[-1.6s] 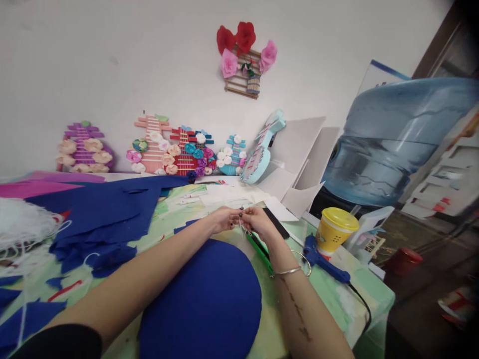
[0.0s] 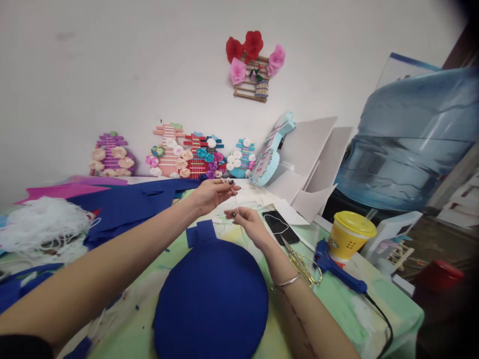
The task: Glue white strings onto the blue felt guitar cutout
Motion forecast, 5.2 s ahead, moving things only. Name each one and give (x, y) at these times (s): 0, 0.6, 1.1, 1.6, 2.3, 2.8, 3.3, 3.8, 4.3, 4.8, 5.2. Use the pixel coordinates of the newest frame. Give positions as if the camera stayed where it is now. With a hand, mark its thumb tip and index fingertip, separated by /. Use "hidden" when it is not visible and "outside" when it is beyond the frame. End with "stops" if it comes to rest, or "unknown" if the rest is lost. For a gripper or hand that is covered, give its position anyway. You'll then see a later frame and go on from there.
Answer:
blue felt guitar cutout: (212, 289) (212, 289) (212, 289) (212, 289) (208, 288) (204, 284) (207, 281) (210, 278) stops
white string: (236, 201) (224, 203) (230, 209) (236, 276) (237, 274) (234, 271) (236, 269) (236, 270) (234, 273) stops
left hand: (231, 184)/(231, 183) (199, 208)/(196, 207) (194, 208)/(191, 208) (209, 218)/(206, 219) (209, 200)/(203, 199) (200, 194)/(201, 193) (209, 199)/(212, 198) (213, 205)/(212, 197) (214, 208)/(215, 202) (213, 215)/(215, 208) (205, 214)/(213, 207)
right hand: (231, 212)/(230, 211) (251, 205)/(250, 213) (270, 209)/(269, 224) (277, 260)/(266, 282) (215, 229)/(215, 234) (209, 240)/(218, 239) (213, 237)/(223, 237) (217, 232)/(226, 233) (218, 228)/(227, 235) stops

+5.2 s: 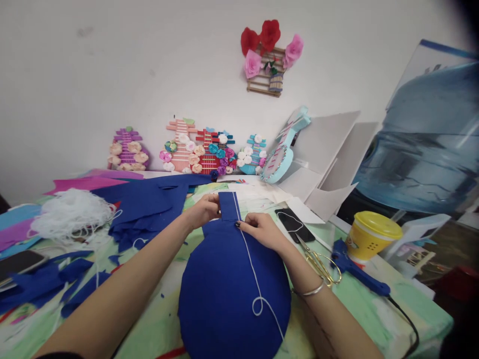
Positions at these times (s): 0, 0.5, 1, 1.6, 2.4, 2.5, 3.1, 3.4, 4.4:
blue felt guitar cutout: (234, 274) (233, 275) (195, 204) (191, 203) (194, 200) (196, 199) (188, 198) (193, 203) (196, 213)
white string: (252, 267) (250, 268) (205, 196) (197, 198) (184, 206) (187, 204) (192, 183) (201, 184) (210, 187)
left hand: (224, 210)/(231, 203) (235, 204)/(232, 202) (171, 155)/(164, 154) (162, 153)/(153, 152) (168, 148)/(163, 149) (165, 144)/(161, 146) (156, 143)/(150, 144) (159, 151)/(154, 150) (163, 151)/(174, 153)
right hand: (237, 223)/(248, 232) (237, 221)/(245, 226) (244, 211)/(241, 214) (250, 224)/(250, 225) (207, 255)/(209, 242) (204, 256)/(206, 247) (232, 234)/(231, 236) (242, 222)/(243, 222) (237, 221)/(242, 229)

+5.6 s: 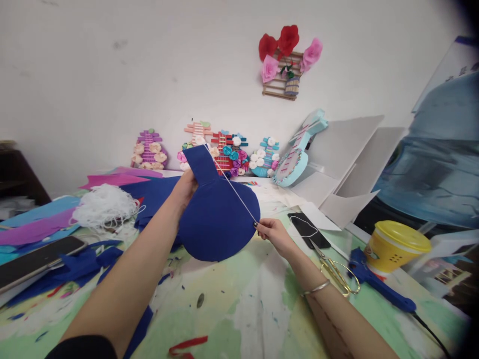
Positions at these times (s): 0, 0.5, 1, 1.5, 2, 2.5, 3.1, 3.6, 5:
blue felt guitar cutout: (217, 213) (218, 213) (218, 213) (220, 212) (221, 211) (219, 211) (226, 208) (224, 193) (224, 200)
white string: (231, 184) (232, 184) (233, 184) (234, 184) (238, 184) (234, 189) (226, 210) (243, 192) (255, 217)
left hand: (205, 164)/(212, 166) (208, 162)/(209, 162) (208, 164)/(205, 162) (201, 171)/(206, 165) (211, 166)/(208, 168) (208, 166)/(206, 169) (224, 166)/(224, 169) (232, 172)/(234, 170) (235, 178)/(239, 177)
right hand: (253, 224)/(257, 231) (253, 224)/(256, 231) (253, 224)/(256, 231) (253, 224)/(256, 231) (254, 223)/(262, 232) (261, 230)/(253, 232) (227, 278)/(211, 278) (253, 221)/(239, 213) (259, 169)/(250, 177)

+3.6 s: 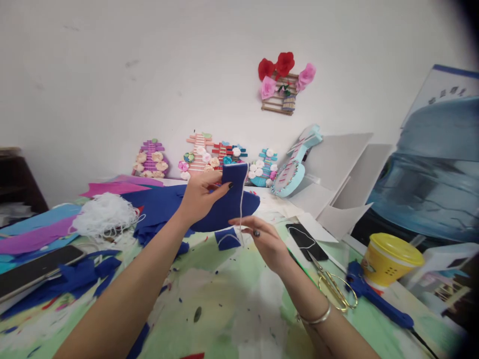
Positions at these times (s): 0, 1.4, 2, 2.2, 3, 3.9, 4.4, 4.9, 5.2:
blue felt guitar cutout: (225, 204) (224, 211) (215, 216) (211, 215) (201, 208) (198, 201) (227, 190) (222, 226) (218, 246)
white string: (242, 204) (253, 228) (222, 196) (219, 193) (209, 192) (206, 187) (236, 209) (259, 270) (253, 285)
blue hot glue gun: (371, 295) (371, 295) (371, 295) (371, 295) (371, 295) (371, 295) (371, 295) (363, 286) (358, 277)
left hand: (232, 185)/(234, 183) (235, 190)/(238, 189) (210, 168)/(211, 167) (199, 164)/(197, 167) (185, 161)/(184, 161) (178, 157)/(173, 163) (223, 195)/(229, 193) (227, 268)/(251, 263) (220, 282)/(244, 277)
right hand: (251, 232)/(238, 225) (257, 184)/(249, 191) (227, 222)/(221, 234) (232, 229)/(228, 240) (230, 239)/(228, 251) (234, 239)/(233, 247) (278, 235)/(273, 227) (372, 298)/(362, 284) (359, 291)/(349, 280)

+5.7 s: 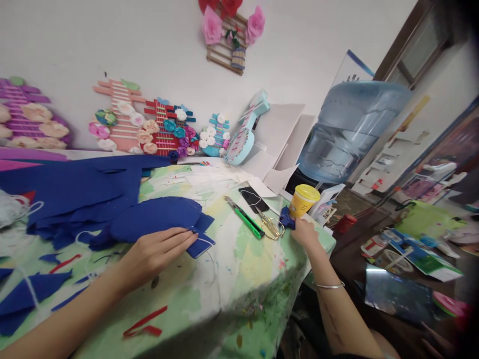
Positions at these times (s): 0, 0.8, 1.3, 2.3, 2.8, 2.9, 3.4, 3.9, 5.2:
blue hot glue gun: (287, 219) (303, 195) (253, 244) (244, 249) (245, 251) (245, 251) (247, 254) (248, 259) (229, 252)
right hand: (298, 232)/(294, 225) (306, 208)/(306, 197) (251, 258)/(254, 265) (241, 263)/(251, 273) (243, 264)/(250, 274) (243, 266)/(251, 276) (244, 269)/(254, 281) (244, 273)/(241, 273) (215, 261)/(220, 262)

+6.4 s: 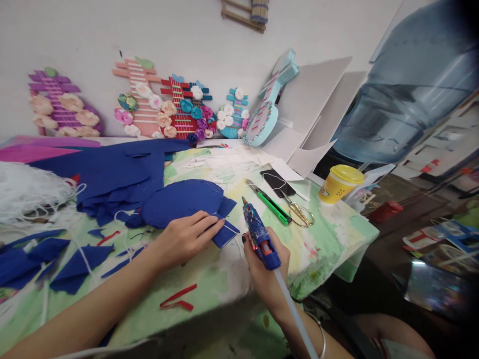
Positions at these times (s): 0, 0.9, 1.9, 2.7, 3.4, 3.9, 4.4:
white string: (232, 229) (227, 224) (224, 225) (226, 235) stops
blue hot glue gun: (259, 235) (252, 236) (247, 229) (269, 235) (269, 242) (264, 241) (259, 238)
left hand: (211, 233)/(223, 223) (209, 228)/(218, 216) (209, 230)/(217, 219) (212, 240)/(219, 228) (212, 240)/(219, 232) stops
right hand: (247, 241)/(253, 248) (237, 238)/(240, 241) (231, 231)/(235, 238) (253, 248)/(257, 250) (258, 254)/(258, 255) (254, 253)/(250, 244) (249, 250)/(250, 250)

